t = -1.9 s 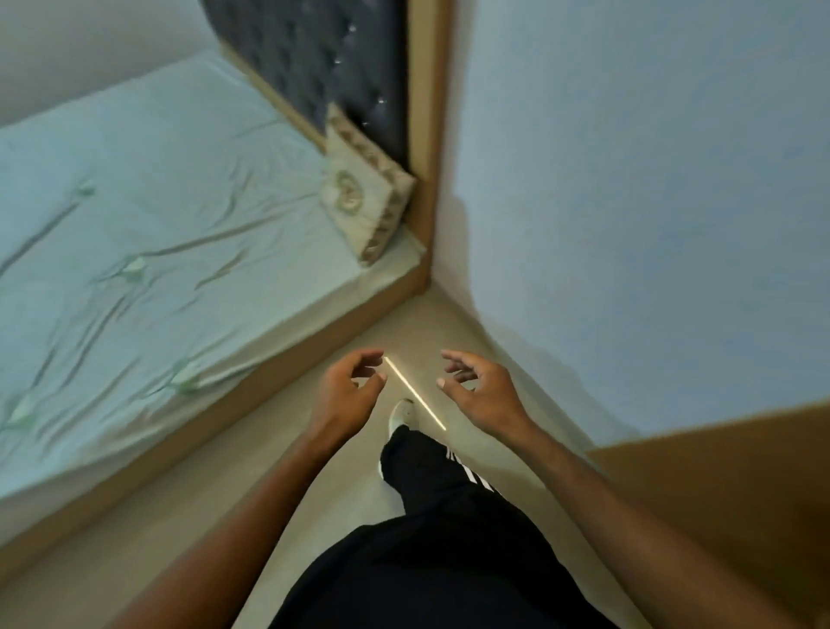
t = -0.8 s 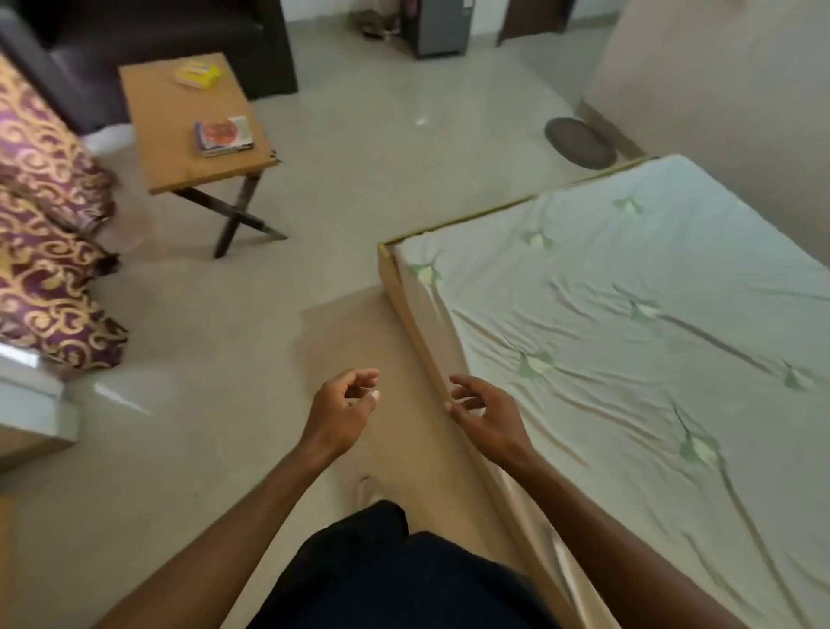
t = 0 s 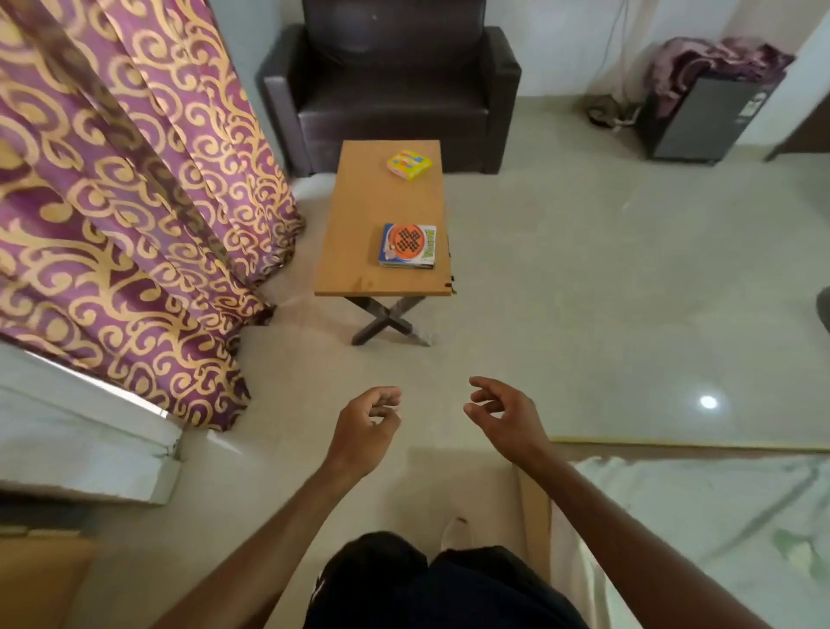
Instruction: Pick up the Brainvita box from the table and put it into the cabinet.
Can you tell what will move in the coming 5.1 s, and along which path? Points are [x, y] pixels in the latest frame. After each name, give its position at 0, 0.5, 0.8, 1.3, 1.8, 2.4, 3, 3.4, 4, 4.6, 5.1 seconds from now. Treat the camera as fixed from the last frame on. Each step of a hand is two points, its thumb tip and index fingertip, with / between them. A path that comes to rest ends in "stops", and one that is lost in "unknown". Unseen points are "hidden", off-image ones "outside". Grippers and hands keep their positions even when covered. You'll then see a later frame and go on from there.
Brainvita game box: [407, 245] [407, 245] [407, 245] [411, 243] [411, 244] [377, 244] [263, 404] outside outside hidden hidden
left hand: [398, 413]/[403, 393] [366, 246]/[369, 242] [379, 220]/[382, 218] [402, 235]/[398, 224] [403, 246]/[398, 245] [374, 250]/[361, 251] [287, 421]/[238, 429] outside outside unknown
right hand: [468, 405]/[470, 382] [418, 243]/[423, 238] [411, 242]/[418, 241] [420, 260]/[423, 254] [427, 240]/[428, 238] [400, 229]/[389, 222] [289, 363]/[251, 359] [152, 580]/[96, 599] outside unknown

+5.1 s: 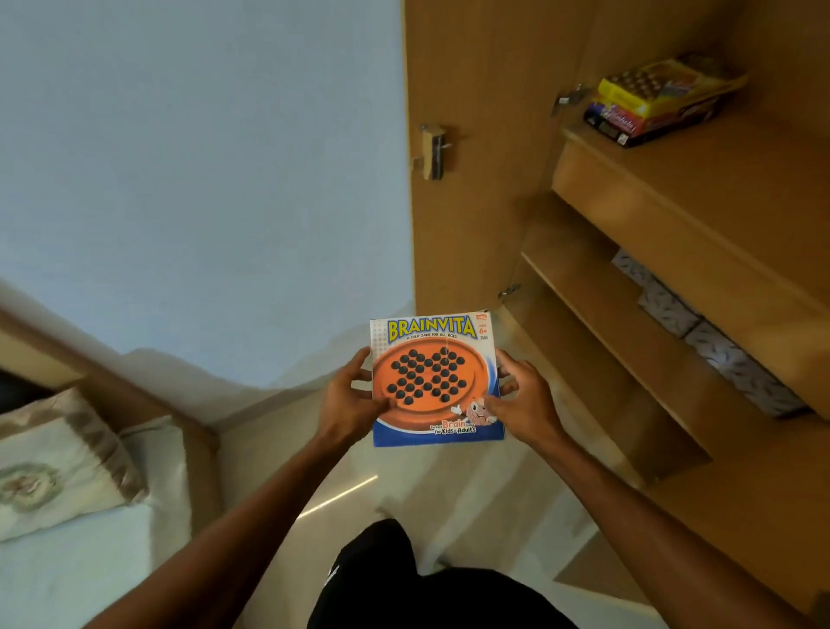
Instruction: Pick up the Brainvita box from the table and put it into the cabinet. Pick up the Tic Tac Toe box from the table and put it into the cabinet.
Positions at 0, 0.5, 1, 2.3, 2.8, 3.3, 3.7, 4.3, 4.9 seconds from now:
Brainvita game box: [436, 379] [537, 234] [666, 134] [684, 66] [684, 66] hidden hidden hidden hidden
left hand: [391, 401]/[368, 348] [499, 230]/[505, 191] [634, 117]/[631, 98] [631, 100]/[631, 90] [498, 196]/[499, 186] [317, 376]/[308, 365] outside outside unknown
right hand: [474, 397]/[492, 356] [564, 252]/[586, 222] [697, 147]/[714, 117] [681, 112]/[688, 97] [542, 186]/[536, 178] [349, 327]/[335, 322] [176, 591]/[150, 604] outside unknown

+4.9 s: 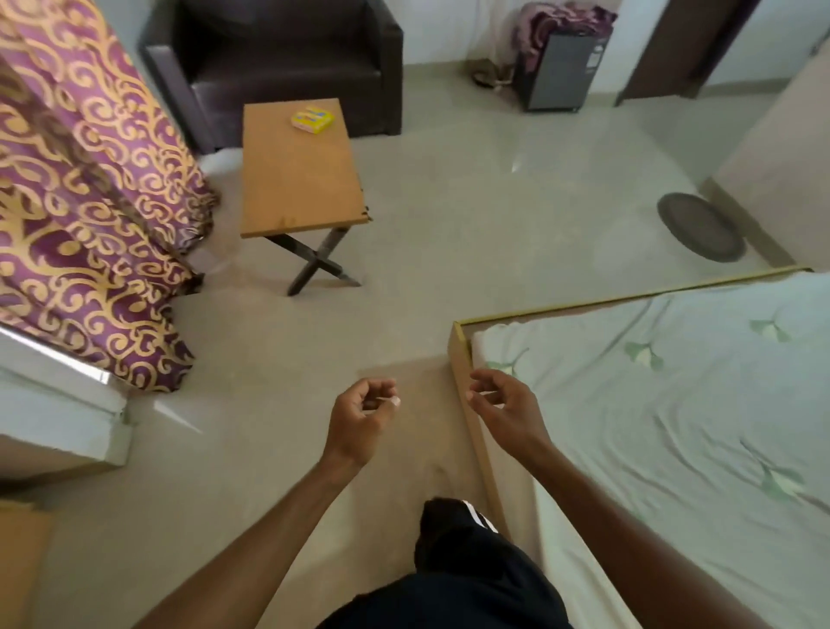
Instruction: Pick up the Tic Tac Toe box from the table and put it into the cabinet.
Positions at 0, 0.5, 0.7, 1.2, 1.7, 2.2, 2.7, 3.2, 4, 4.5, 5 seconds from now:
yellow Tic Tac Toe box: [311, 119] [311, 119] [311, 119] [311, 119] [311, 119] [314, 117] [304, 101] [319, 140] [293, 290] [298, 521] outside
left hand: [395, 402]/[397, 388] [351, 203]/[352, 195] [344, 156]/[344, 149] [327, 79]/[327, 73] [301, 89]/[301, 89] [307, 110]/[299, 116] [306, 95]/[299, 105] [335, 132]/[324, 142] [326, 274]/[319, 297] [336, 483]/[335, 542] outside
right hand: [469, 393]/[470, 376] [399, 190]/[396, 183] [384, 137]/[383, 133] [356, 66]/[354, 64] [323, 85]/[321, 87] [320, 117]/[318, 117] [318, 96]/[305, 96] [330, 131]/[313, 133] [285, 266]/[275, 285] [278, 484]/[264, 540] outside

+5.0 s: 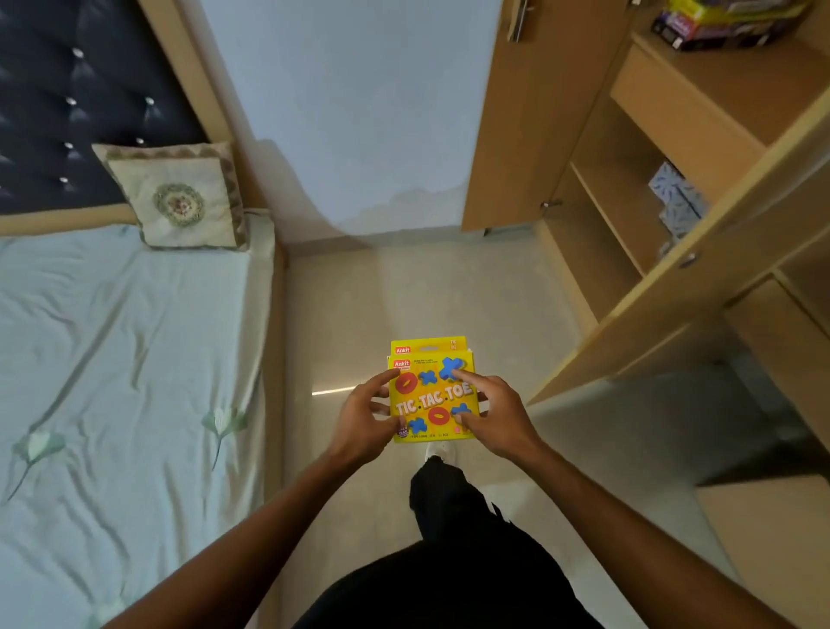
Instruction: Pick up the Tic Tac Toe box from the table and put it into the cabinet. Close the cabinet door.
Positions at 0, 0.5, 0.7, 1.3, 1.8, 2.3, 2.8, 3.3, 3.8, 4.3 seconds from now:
yellow Tic Tac Toe box: [432, 390] [429, 214] [445, 169] [587, 84] [695, 7] outside outside stops
left hand: [405, 421]/[398, 372] [405, 226]/[403, 196] [420, 173]/[425, 148] [558, 81]/[572, 60] [671, 14]/outside outside outside outside [657, 33]/[661, 31] [589, 39]/[597, 35]
right hand: [457, 417]/[455, 371] [447, 229]/[445, 199] [459, 185]/[463, 158] [592, 98]/[607, 78] [702, 17]/outside outside outside outside [693, 43]/[698, 39] [623, 51]/[631, 45]

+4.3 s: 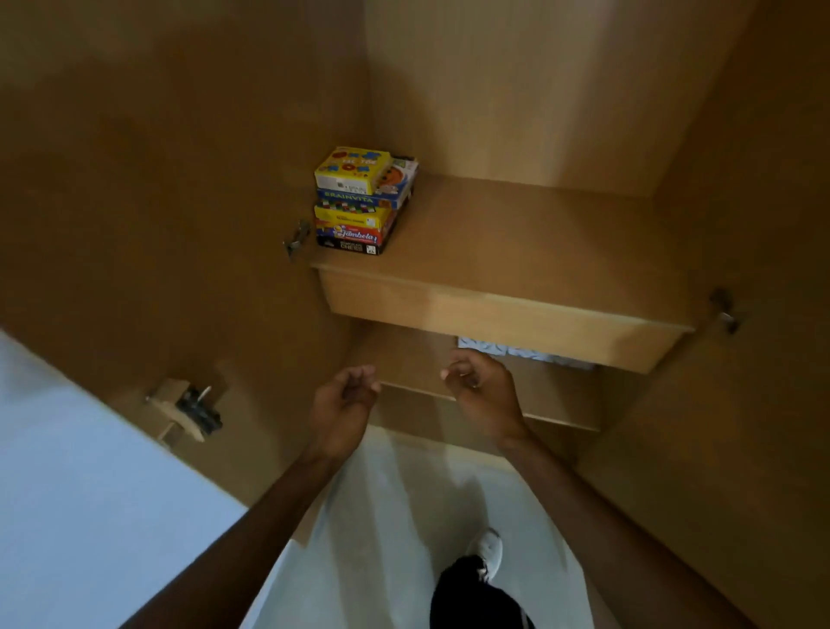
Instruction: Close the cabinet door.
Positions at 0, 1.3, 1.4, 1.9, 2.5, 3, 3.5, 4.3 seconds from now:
wooden cabinet door with keyhole: [746, 454] outside outside outside [730, 135] [710, 120] [717, 101] [688, 120]
left hand: [374, 387]/[377, 374] outside outside [725, 490]/[742, 436] [512, 276]/[523, 215] [513, 244]/[513, 189] [508, 239]/[503, 190] [169, 472]/[139, 446]
right hand: [444, 375]/[443, 359] outside outside [748, 466]/[755, 463] [527, 253]/[536, 263] [523, 229]/[523, 235] [526, 227]/[523, 233] [257, 409]/[249, 401]

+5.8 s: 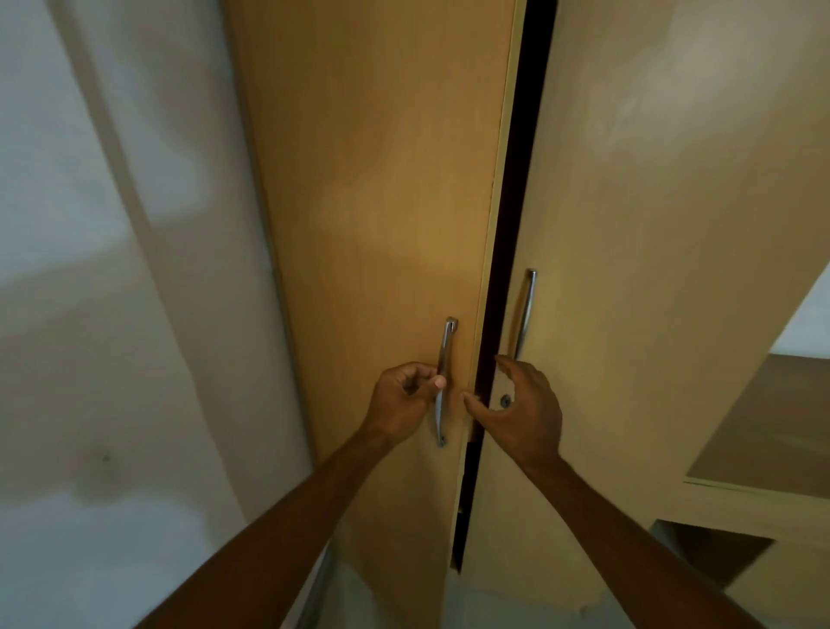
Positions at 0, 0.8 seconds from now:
wooden cabinet door with inner latch: [383, 285] [382, 264]
left hand: [440, 380]/[441, 380] [486, 317]/[489, 319]
right hand: [462, 393]/[497, 356] [500, 329]/[555, 292]

